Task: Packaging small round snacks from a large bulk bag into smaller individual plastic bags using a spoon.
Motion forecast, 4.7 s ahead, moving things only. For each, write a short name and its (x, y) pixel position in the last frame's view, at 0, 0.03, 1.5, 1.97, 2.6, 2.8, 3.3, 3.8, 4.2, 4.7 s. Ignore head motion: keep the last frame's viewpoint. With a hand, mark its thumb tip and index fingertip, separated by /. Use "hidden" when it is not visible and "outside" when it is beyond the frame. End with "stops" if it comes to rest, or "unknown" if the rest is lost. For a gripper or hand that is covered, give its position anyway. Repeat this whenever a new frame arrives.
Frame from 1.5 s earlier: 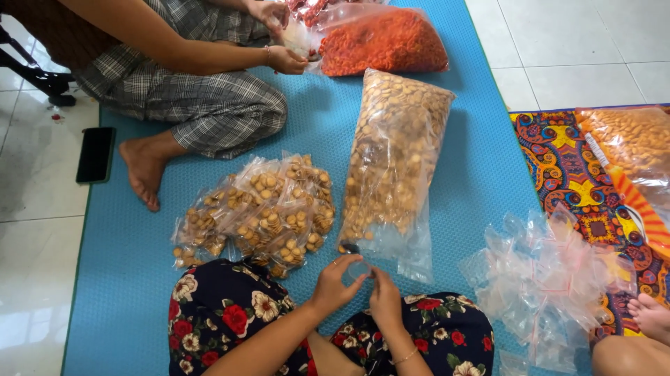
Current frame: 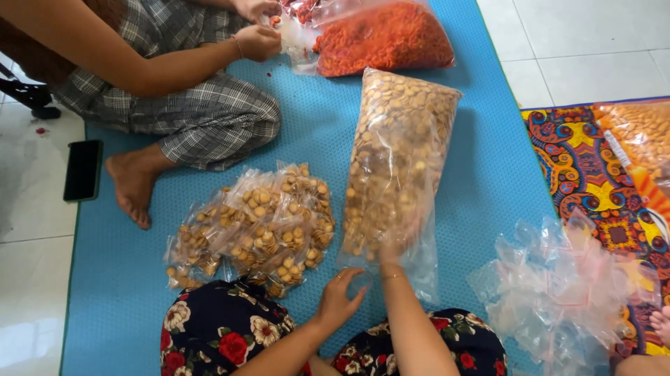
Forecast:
metal spoon: hidden hidden (399, 284) (387, 281) (382, 276) (385, 277) (393, 283) (388, 283) (375, 277) (383, 276)
right hand: (401, 217)/(418, 208) (401, 215)/(418, 205) (403, 305)/(403, 289) (396, 298)/(391, 290) (393, 291)/(384, 286) (394, 293)/(386, 289) (409, 300)/(405, 296) (401, 298)/(396, 295) (383, 286)/(379, 283) (392, 290)/(385, 284)

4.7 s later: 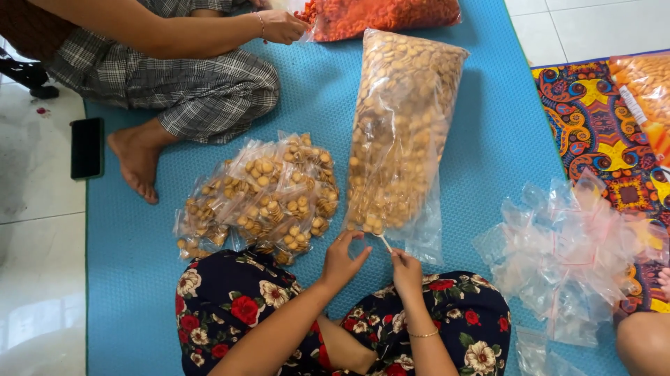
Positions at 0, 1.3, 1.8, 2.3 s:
metal spoon: (385, 242) (407, 254) (381, 236) (379, 236)
right hand: (395, 254)/(388, 250) (423, 275)/(421, 263) (386, 259)/(385, 248) (383, 263)/(385, 252)

